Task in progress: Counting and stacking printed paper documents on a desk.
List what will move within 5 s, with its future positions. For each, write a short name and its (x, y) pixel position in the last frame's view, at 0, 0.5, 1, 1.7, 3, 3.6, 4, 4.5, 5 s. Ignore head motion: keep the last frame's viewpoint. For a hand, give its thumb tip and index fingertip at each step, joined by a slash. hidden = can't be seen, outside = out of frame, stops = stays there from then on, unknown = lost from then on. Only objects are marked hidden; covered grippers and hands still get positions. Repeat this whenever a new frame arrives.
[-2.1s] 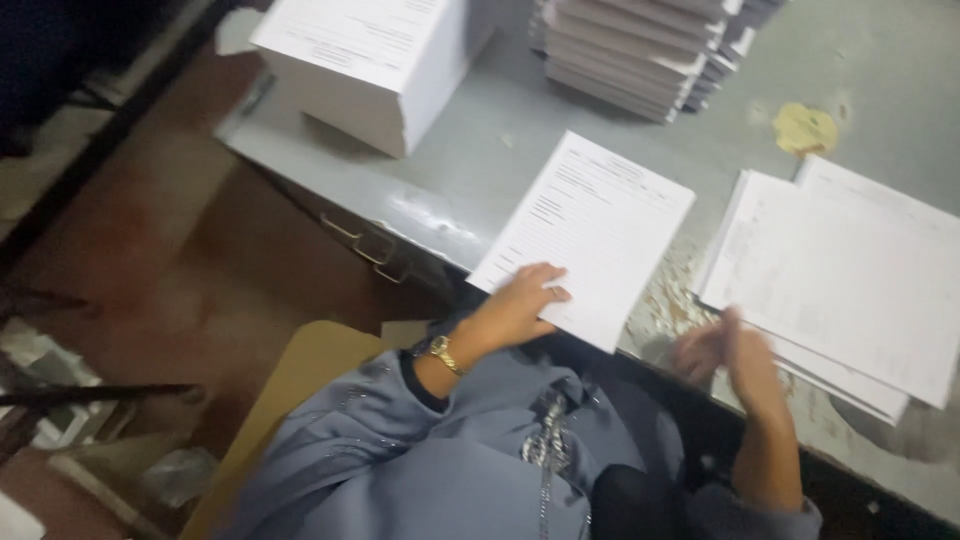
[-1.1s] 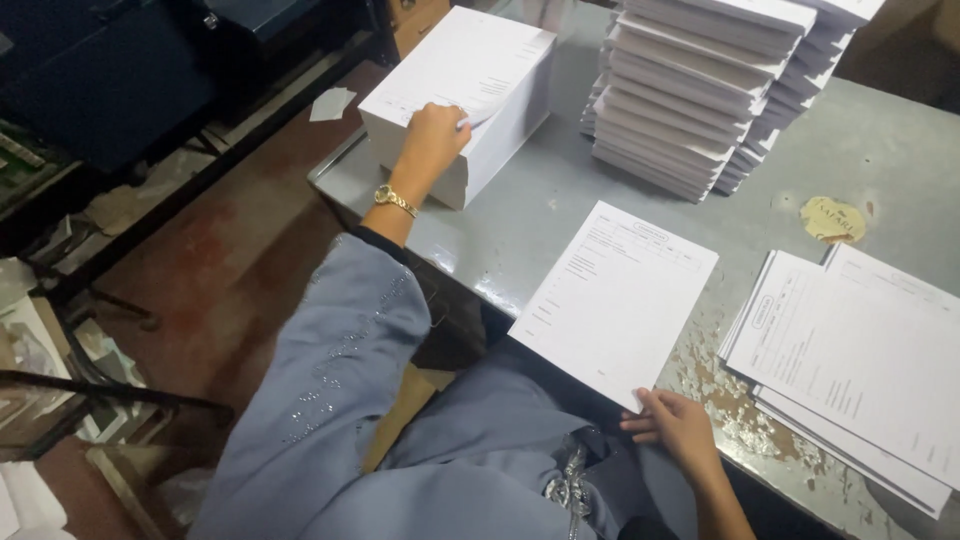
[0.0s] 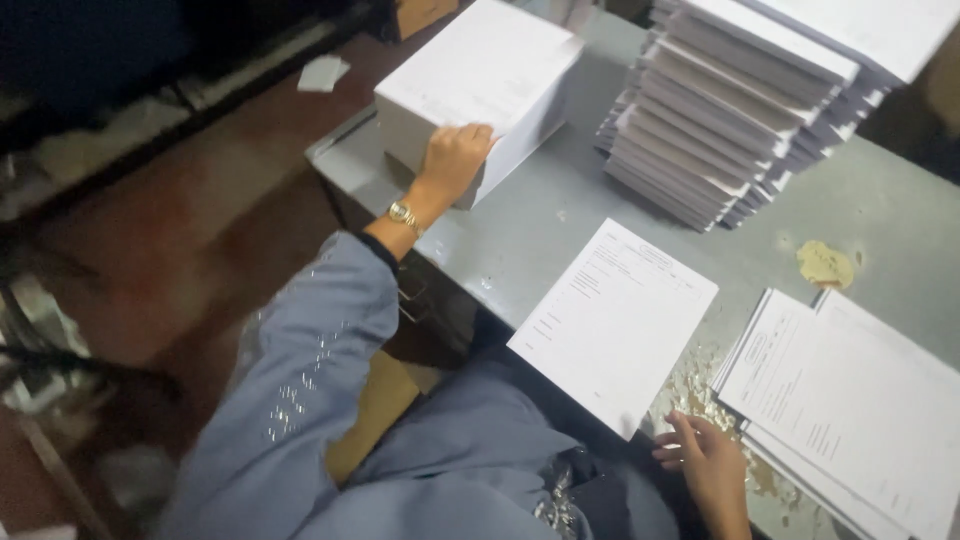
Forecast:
sheaf of printed forms: (480, 69) (440, 127) (432, 263) (563, 347) (605, 333) (600, 339) stops
left hand: (504, 140)/(484, 137) (331, 75)/(356, 68) (341, 127)/(362, 80) (649, 116)/(698, 101) (598, 265)/(593, 265) (559, 313)/(551, 302) (554, 311)/(551, 301) (550, 305)/(549, 299) (547, 299)/(545, 298)
right hand: (672, 416)/(664, 427) (646, 390)/(628, 392) (547, 390)/(538, 345) (604, 430)/(625, 394) (640, 392)/(658, 376) stops

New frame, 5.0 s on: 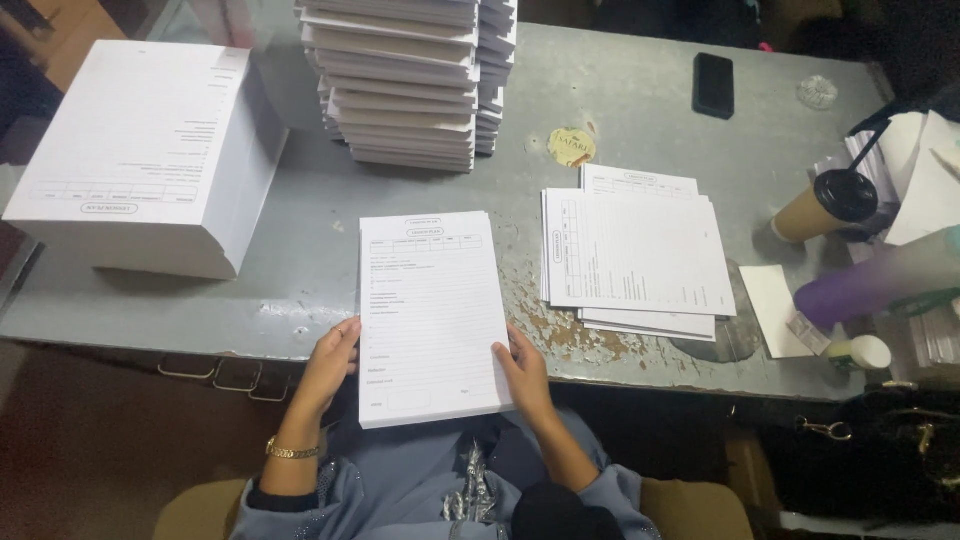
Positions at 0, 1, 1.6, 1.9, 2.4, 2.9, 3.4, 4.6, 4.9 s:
left hand: (362, 324)/(366, 319) (377, 380)/(366, 375) (373, 379)/(367, 375) (367, 374)/(375, 372) (384, 377)/(380, 368) (368, 358)/(381, 355) (351, 365)/(365, 356) (358, 366)/(388, 362) (356, 365)/(386, 361)
right hand: (495, 345)/(503, 320) (491, 341)/(503, 317) (391, 426)/(380, 398) (384, 423)/(384, 386) (377, 405)/(397, 373) (423, 365)/(423, 361) (461, 355)/(452, 360) (425, 363)/(422, 367) (438, 366)/(432, 367)

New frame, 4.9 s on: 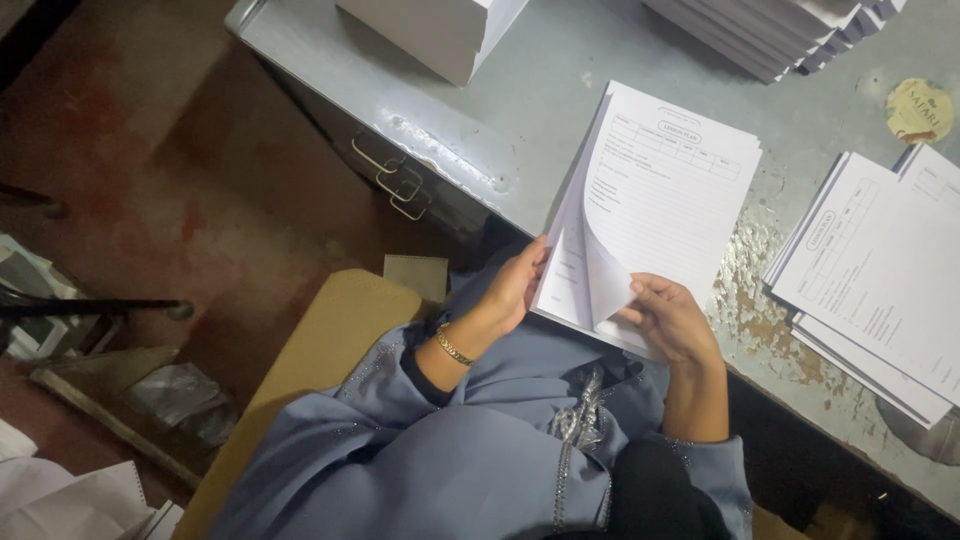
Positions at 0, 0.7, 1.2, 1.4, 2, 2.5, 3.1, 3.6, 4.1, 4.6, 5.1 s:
thin stack of printed forms: hidden hidden hidden hidden hidden hidden hidden hidden hidden (701, 266) (687, 296)
sheaf of printed forms: (654, 228) (647, 227) (649, 228) (644, 227) (652, 234) (658, 234) (658, 235) (658, 230) (636, 238) (541, 236) (810, 112)
left hand: (542, 238)/(563, 248) (546, 242)/(562, 248) (548, 244)/(561, 251) (551, 242)/(560, 247) (570, 282)/(572, 262) (571, 290)/(578, 264) (572, 288)/(577, 266) (560, 298)/(574, 269) (575, 271)/(533, 282) (528, 220)/(530, 206) (758, 212)/(751, 189)
right hand: (628, 286)/(615, 281) (628, 285)/(616, 276) (632, 283)/(618, 280) (641, 272)/(601, 278) (571, 328)/(583, 294) (580, 319)/(592, 291) (576, 321)/(607, 287) (600, 311)/(602, 287) (775, 344)/(766, 335) (675, 380)/(674, 345) (646, 373)/(633, 355)

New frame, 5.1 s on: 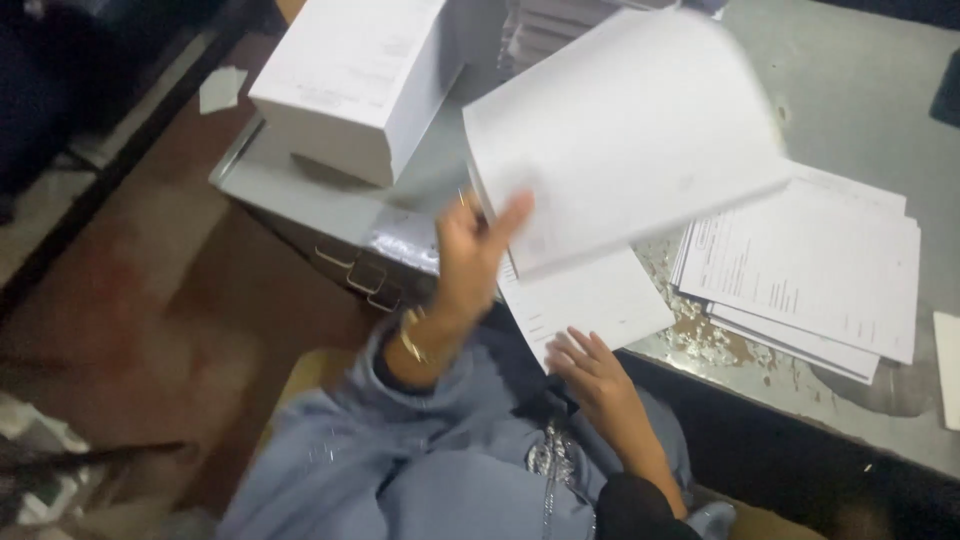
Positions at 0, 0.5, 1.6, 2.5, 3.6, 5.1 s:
thin stack of printed forms: (585, 300) (569, 269) (600, 249) (605, 260) (603, 268) (603, 269)
sheaf of printed forms: (622, 143) (822, 263) stops
left hand: (529, 199)/(529, 188) (535, 333)/(529, 380) (502, 256)/(476, 276) (525, 238)/(510, 232) (521, 256)/(509, 242) (515, 260)/(506, 243)
right hand: (567, 373)/(549, 358) (611, 367)/(583, 384) (663, 326)/(674, 326) (652, 297)/(682, 282) (544, 262)/(540, 202) (643, 312)/(705, 282)

